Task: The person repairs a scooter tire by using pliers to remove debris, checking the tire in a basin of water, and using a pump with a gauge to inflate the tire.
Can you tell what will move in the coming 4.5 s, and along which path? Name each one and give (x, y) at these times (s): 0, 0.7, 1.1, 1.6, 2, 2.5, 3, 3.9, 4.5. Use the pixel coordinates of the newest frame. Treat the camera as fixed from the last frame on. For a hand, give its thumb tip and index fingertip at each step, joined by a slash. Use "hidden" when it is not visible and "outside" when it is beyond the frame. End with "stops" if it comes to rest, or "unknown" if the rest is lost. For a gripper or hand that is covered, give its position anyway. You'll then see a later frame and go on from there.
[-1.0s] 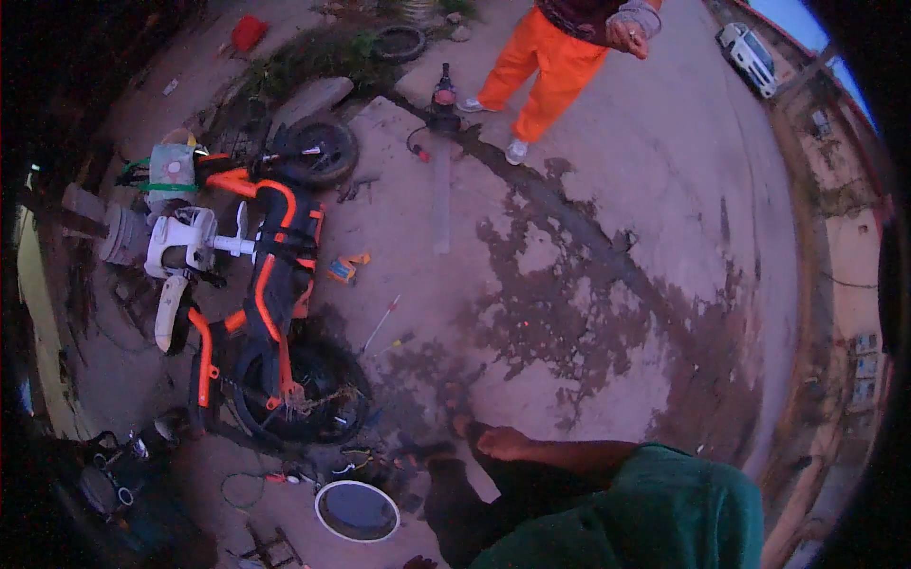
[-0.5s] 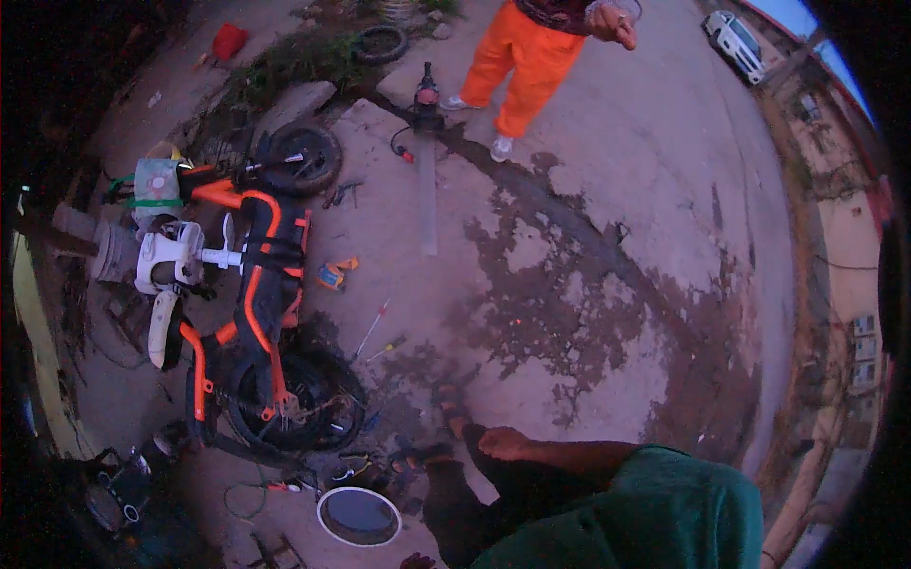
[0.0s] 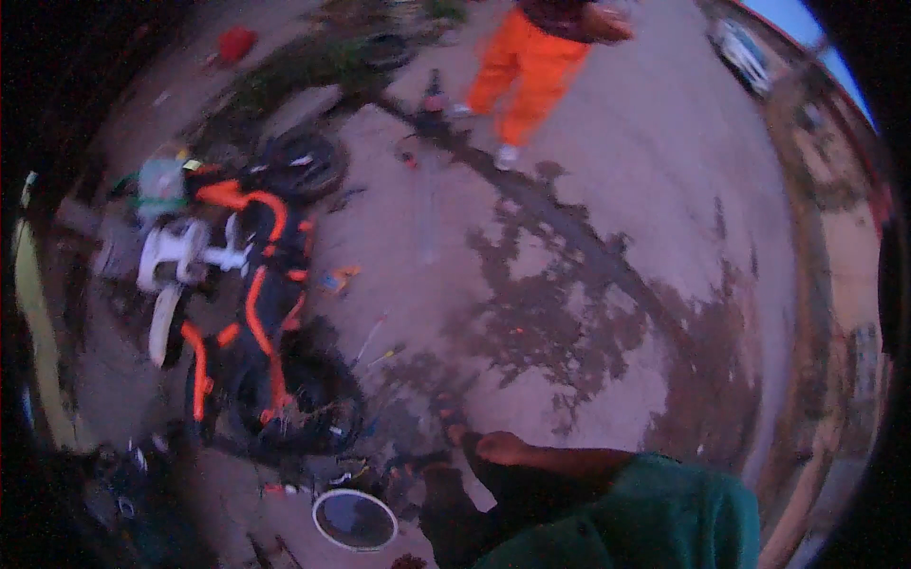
left hand: (382, 504)/(385, 497) outside/(429, 567) (319, 558)/(320, 545) outside outside (263, 553)/(266, 549) (202, 544)/(207, 540) (138, 449)/(144, 449) (123, 369)/(128, 372)
right hand: (480, 455)/(482, 453) (489, 444)/(484, 441) (453, 468)/(454, 464) (398, 475)/(396, 472) (394, 452)/(393, 448) (357, 448)/(357, 443) (266, 514)/(272, 509) (197, 453)/(198, 453) (190, 455)/(191, 453)

